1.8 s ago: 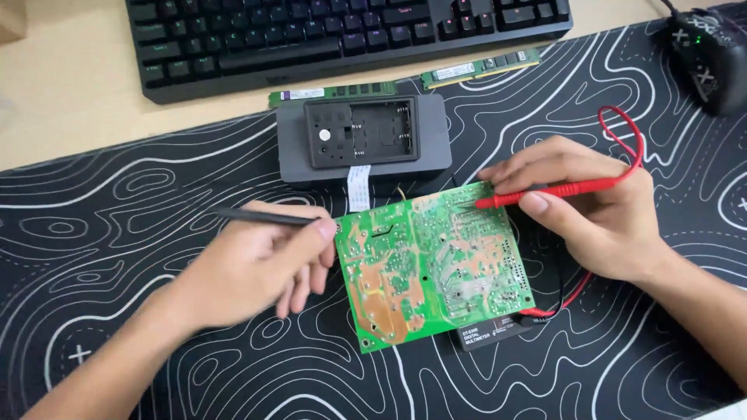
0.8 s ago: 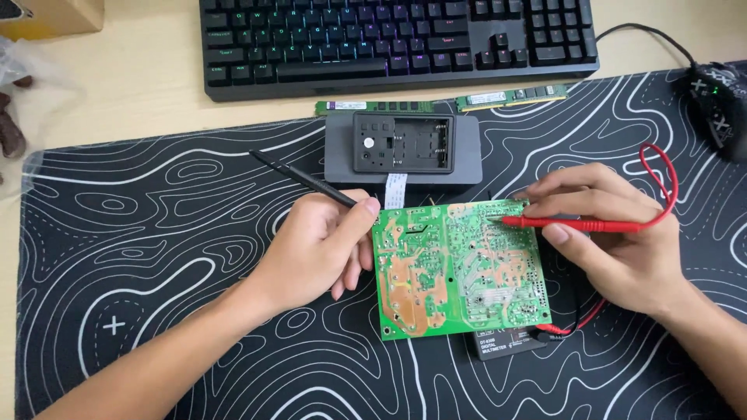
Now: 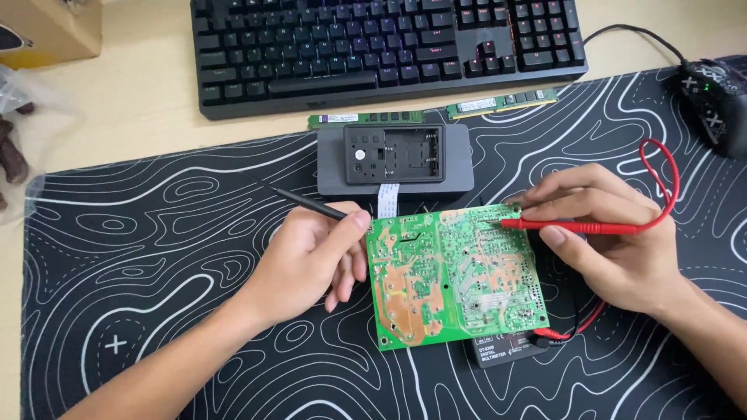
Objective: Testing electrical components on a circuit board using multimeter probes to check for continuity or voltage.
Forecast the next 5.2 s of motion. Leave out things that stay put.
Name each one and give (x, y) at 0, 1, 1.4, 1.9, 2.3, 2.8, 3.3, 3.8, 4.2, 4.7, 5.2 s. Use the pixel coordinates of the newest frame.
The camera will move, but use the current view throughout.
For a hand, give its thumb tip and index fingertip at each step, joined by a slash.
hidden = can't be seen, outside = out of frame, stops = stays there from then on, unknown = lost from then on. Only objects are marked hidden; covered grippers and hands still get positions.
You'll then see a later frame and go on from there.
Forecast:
red multimeter probe: (572, 228) (581, 218) (561, 224) (562, 214) (571, 211) (571, 211) (562, 216) (569, 214) (572, 212) (583, 204) (587, 197)
black multimeter probe: (315, 207) (313, 209) (304, 208) (307, 217) stops
left hand: (367, 216)/(357, 265) (367, 220)/(365, 259) (365, 214)/(361, 272) (365, 216)/(361, 279) (362, 219)/(360, 268) stops
right hand: (545, 225)/(530, 217) (556, 220)/(539, 211) (539, 230)/(520, 217) (542, 217)/(520, 216) (552, 212)/(528, 211) (549, 214)/(530, 210) (540, 219)/(522, 212) (544, 216)/(527, 209) (548, 215)/(531, 207) (562, 205)/(548, 208) (565, 200)/(552, 207)

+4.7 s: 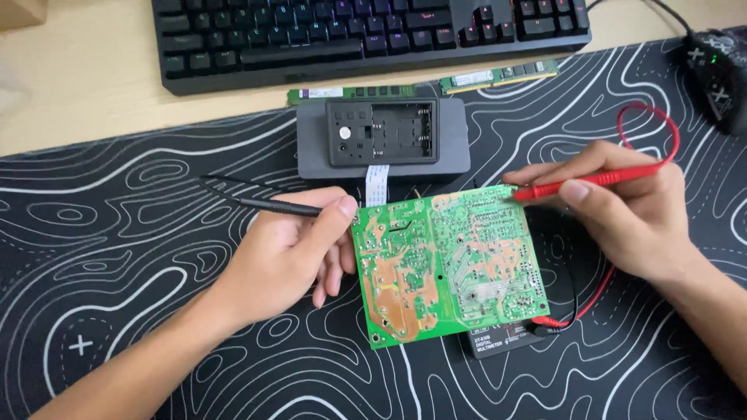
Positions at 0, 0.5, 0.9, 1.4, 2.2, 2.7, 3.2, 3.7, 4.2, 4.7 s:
red multimeter probe: (586, 183) (590, 175) (583, 174) (586, 171) (579, 181) (598, 180) (594, 199) (604, 198) (589, 195) (569, 202)
right hand: (564, 184)/(548, 187) (567, 179)/(552, 186) (563, 177)/(540, 186) (567, 172)/(555, 188) (540, 199)/(536, 188) (555, 192)/(558, 190) (546, 211)/(544, 195) (553, 207)/(561, 198) (542, 208)/(537, 199) (526, 213)/(518, 203)

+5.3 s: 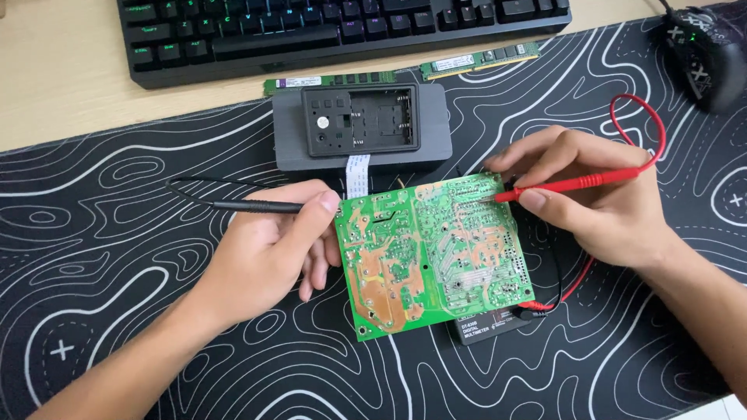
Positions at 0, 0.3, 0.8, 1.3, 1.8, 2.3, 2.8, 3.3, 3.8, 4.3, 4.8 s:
red multimeter probe: (568, 184) (572, 192) (548, 188) (544, 190) (555, 183) (563, 178) (569, 174) (572, 170) (573, 177) (585, 210) (587, 216)
right hand: (523, 195)/(521, 191) (526, 199)/(523, 192) (507, 198)/(504, 184) (503, 203)/(498, 190) (513, 194)/(508, 186) (523, 190)/(518, 185) (527, 184)/(525, 182) (530, 182)/(526, 182) (536, 187)/(528, 189) (529, 210)/(532, 208) (541, 210)/(525, 212)

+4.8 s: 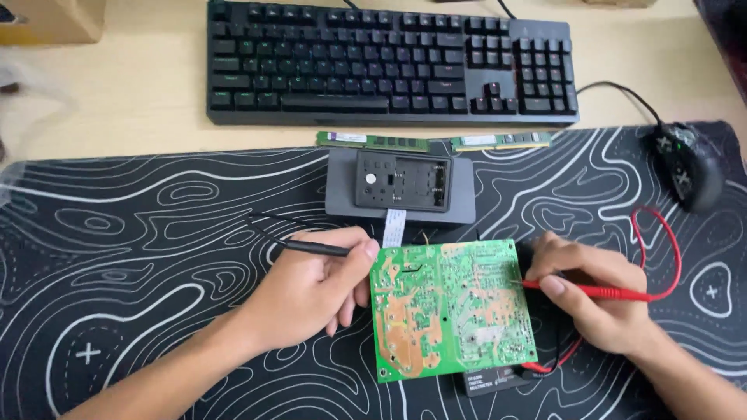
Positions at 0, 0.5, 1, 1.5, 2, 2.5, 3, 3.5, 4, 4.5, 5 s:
red multimeter probe: (586, 291) (591, 301) (592, 319) (581, 305) (581, 306) (577, 303) (576, 307) (574, 287) (571, 283) (566, 277) (563, 280)
black multimeter probe: (321, 247) (316, 244) (313, 234) (316, 234) (315, 232) (315, 235) stops
left hand: (375, 248)/(366, 284) (370, 248)/(361, 284) (368, 242)/(358, 298) (369, 240)/(360, 278) (369, 240)/(359, 281) stops
right hand: (547, 279)/(532, 278) (545, 288)/(532, 292) (538, 314)/(530, 318) (530, 301)/(522, 310) (529, 303)/(524, 314) (527, 301)/(522, 312) (524, 306)/(513, 304) (524, 288)/(514, 281) (522, 288)/(513, 278) (521, 286)/(523, 263) (527, 286)/(511, 272)

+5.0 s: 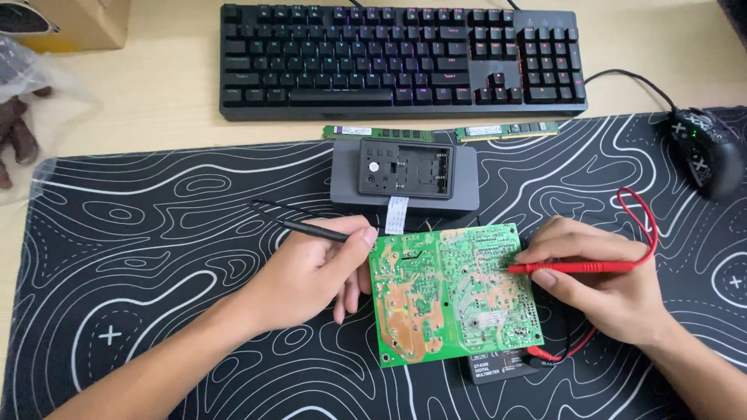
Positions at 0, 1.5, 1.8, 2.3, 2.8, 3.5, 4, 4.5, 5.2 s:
right hand: (534, 275)/(519, 261) (543, 260)/(546, 257) (542, 260)/(544, 256) (531, 267)/(530, 253) (527, 265)/(528, 252) (528, 264)/(529, 252) (533, 263)/(534, 254) (536, 260)/(543, 258) (535, 257)/(540, 258)

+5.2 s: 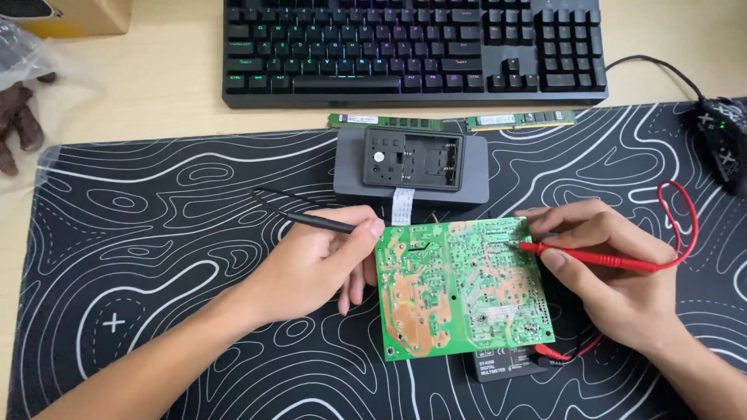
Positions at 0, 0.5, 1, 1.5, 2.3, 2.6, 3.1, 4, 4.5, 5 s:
red multimeter probe: (587, 257) (592, 257) (595, 254) (606, 251) (600, 248) (585, 258) (606, 251) (575, 255) (583, 249) (599, 240)
right hand: (546, 252)/(550, 253) (550, 253)/(554, 253) (553, 250)/(557, 253) (562, 245)/(569, 255) (559, 249)/(559, 244) (545, 258)/(542, 245) (561, 248)/(563, 245) (536, 256)/(536, 242) (542, 249)/(548, 239) (559, 239)/(565, 235)

